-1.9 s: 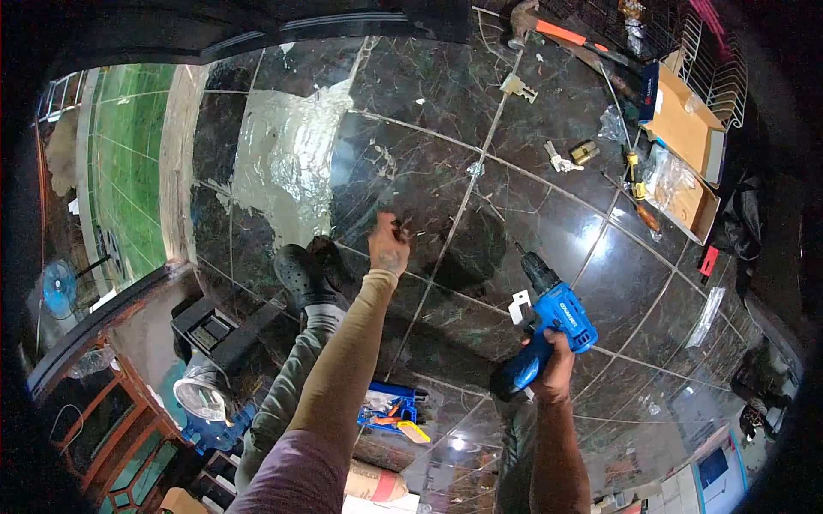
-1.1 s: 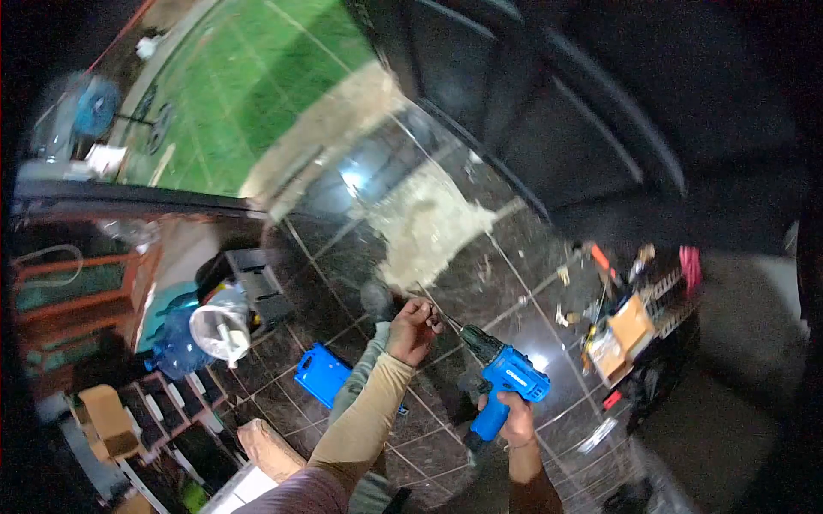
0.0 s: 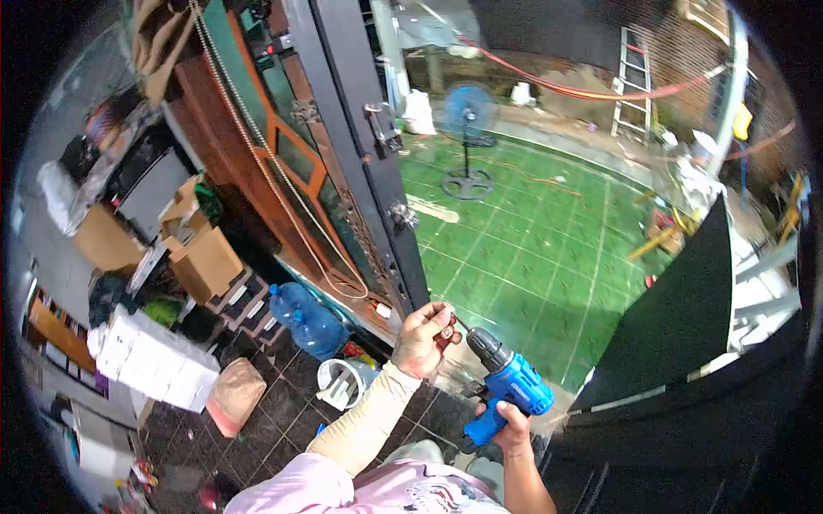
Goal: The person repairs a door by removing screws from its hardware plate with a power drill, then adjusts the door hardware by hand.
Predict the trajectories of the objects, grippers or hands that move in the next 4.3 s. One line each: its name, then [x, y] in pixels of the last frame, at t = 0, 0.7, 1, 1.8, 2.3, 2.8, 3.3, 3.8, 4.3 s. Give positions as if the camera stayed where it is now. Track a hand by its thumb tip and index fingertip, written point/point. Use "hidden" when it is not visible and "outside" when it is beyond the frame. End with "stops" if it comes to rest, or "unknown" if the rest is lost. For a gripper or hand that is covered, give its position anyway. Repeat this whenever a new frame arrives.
blue cordless drill: [514, 385] [473, 292] [473, 279] [508, 296] [482, 299] [469, 300] [466, 301] stops
left hand: [444, 309]/[448, 312] [412, 303]/[421, 304] [452, 296]/[445, 290] [393, 281]/[389, 289] [390, 273]/[385, 285] [391, 271]/[385, 282] [394, 270]/[385, 283] [391, 271]/[385, 282] [388, 276]/[383, 283]
right hand: [499, 406]/[497, 382] [475, 312]/[450, 301] [474, 292]/[448, 291] [506, 312]/[488, 298] [477, 320]/[468, 307] [462, 322]/[458, 306] [458, 323]/[456, 307] [456, 322]/[459, 297] [461, 311]/[470, 293]

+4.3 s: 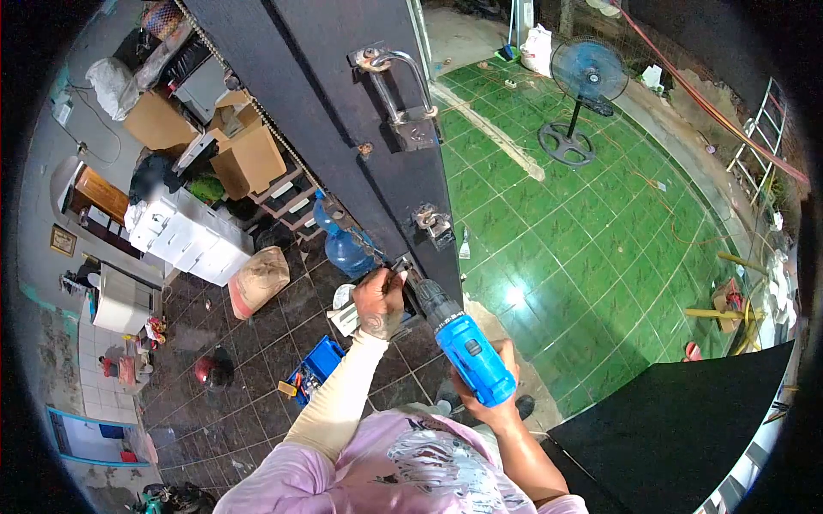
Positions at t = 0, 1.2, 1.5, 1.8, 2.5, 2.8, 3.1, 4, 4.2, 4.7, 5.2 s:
blue cordless drill: [469, 353] [465, 354] [464, 355] [461, 353] [453, 358] [508, 377] [502, 386] [471, 347] [468, 346] [466, 349] [461, 348]
right hand: [458, 370]/[478, 356] [452, 372]/[472, 349] [455, 374]/[471, 347] [457, 369]/[469, 345] [473, 369]/[476, 342] [496, 396]/[508, 379] [482, 404]/[497, 387] [451, 365]/[466, 347] [449, 364]/[464, 345] [447, 363]/[464, 346] [439, 362]/[459, 342]

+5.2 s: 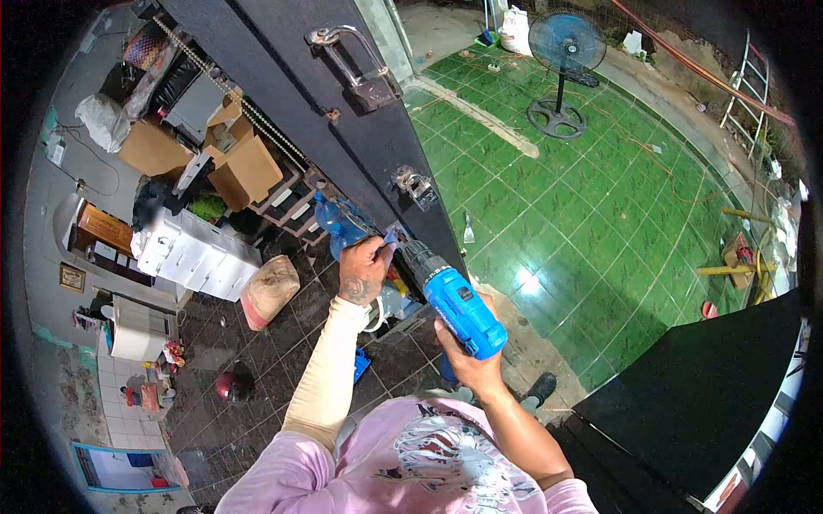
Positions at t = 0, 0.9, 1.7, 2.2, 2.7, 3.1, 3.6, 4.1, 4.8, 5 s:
blue cordless drill: [459, 308] [464, 313] [469, 310] [466, 313] [469, 320] [478, 334] [487, 401] [438, 476] [394, 495] [391, 494]
metal strike plate: [399, 238] [399, 238] [399, 238] [399, 238] [399, 238] [414, 263] [434, 335] [439, 411] [403, 468] [402, 467]
left hand: [392, 245]/[383, 253] [392, 245]/[381, 254] [392, 246]/[383, 251] [392, 247]/[385, 253] [397, 253]/[391, 257] [405, 272]/[394, 278] [428, 342]/[419, 342] [432, 417]/[425, 413] [406, 468]/[406, 466] [404, 466]/[403, 465]
right hand: [438, 325]/[456, 303] [443, 329]/[460, 305] [447, 329]/[462, 304] [445, 333]/[460, 307] [447, 337]/[463, 313] [458, 350]/[473, 325] [470, 408]/[476, 394] [426, 474]/[438, 464] [392, 493]/[395, 490] [390, 493]/[392, 489]

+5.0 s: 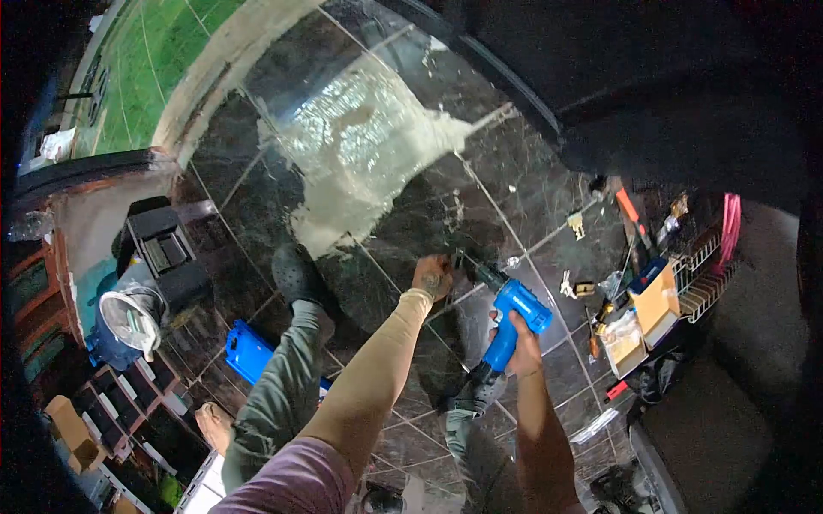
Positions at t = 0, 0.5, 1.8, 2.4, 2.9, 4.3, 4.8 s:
blue cordless drill: [517, 310] [541, 314] [541, 332] [541, 332] [541, 332] hidden hidden
metal strike plate: [454, 274] [459, 276] [459, 314] [459, 314] hidden hidden hidden
right hand: [512, 313]/[505, 306] [545, 315]/[530, 307] unknown

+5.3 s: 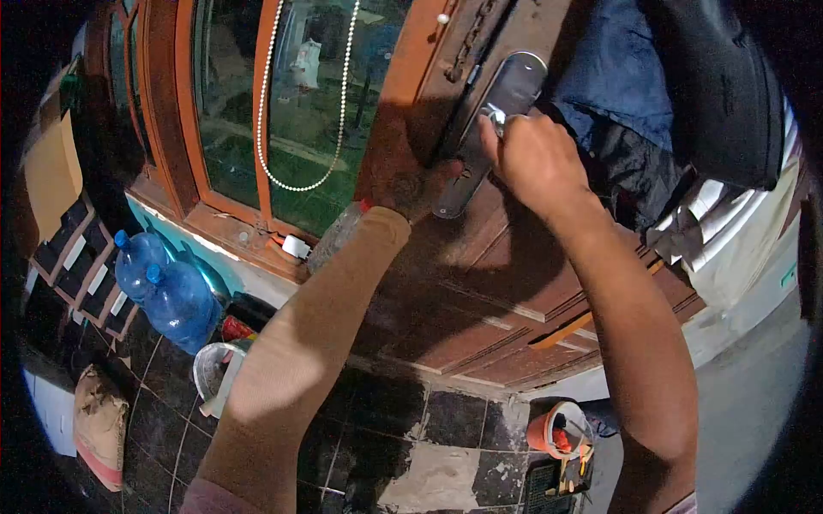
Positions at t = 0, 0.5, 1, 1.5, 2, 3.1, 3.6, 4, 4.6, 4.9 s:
black and brown paneled door: [534, 231] [537, 245] [524, 239] [539, 214] [573, 235] outside [516, 300] [491, 270] [503, 238] [506, 251]
left hand: [455, 165]/[405, 106] [458, 166]/[415, 126] [450, 171]/[413, 113] [459, 184]/[394, 117] [456, 236]/[409, 147] outside/[518, 472] [440, 243]/[407, 185] [373, 302]/[354, 262] [334, 364]/[321, 338] [336, 397]/[328, 372]
right hand: [484, 124]/[517, 143] [487, 137]/[509, 138] [490, 138]/[516, 146] [489, 137]/[523, 149] [491, 174]/[528, 192] outside [479, 170]/[529, 177] [475, 132]/[520, 146] [483, 134]/[517, 136] [484, 142]/[513, 138]

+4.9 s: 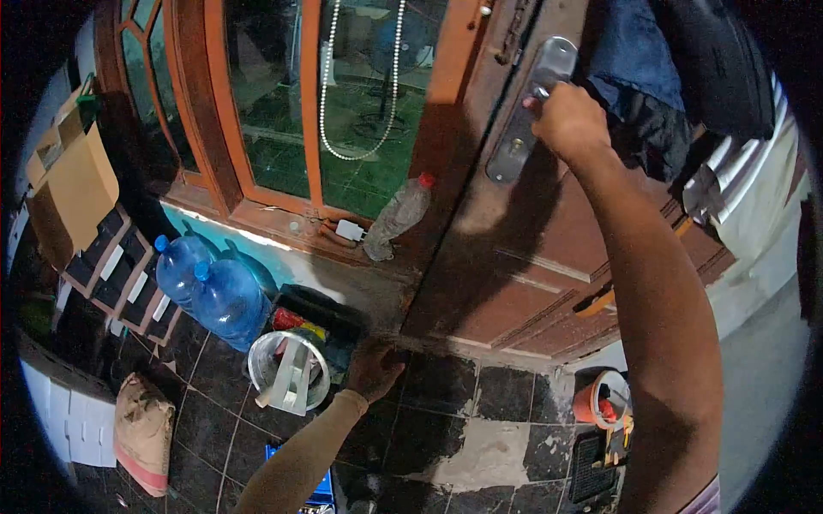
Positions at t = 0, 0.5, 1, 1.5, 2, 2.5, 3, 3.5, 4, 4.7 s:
black and brown paneled door: [559, 206] [567, 208] [562, 192] [562, 194] [572, 190] [611, 168] [677, 155] hidden hidden [766, 397]
left hand: [403, 368]/[393, 345] [384, 415]/[374, 394] [355, 435]/[347, 411] [349, 458]/[342, 438] [370, 463]/[357, 449] [450, 304]/[438, 275] [547, 82]/[520, 68] unknown
right hand: [532, 113]/[554, 109] [533, 103]/[560, 103] [532, 110]/[562, 119] [529, 102]/[559, 121] [525, 96]/[547, 124] [532, 131]/[561, 141] [578, 183]/[595, 184] unknown

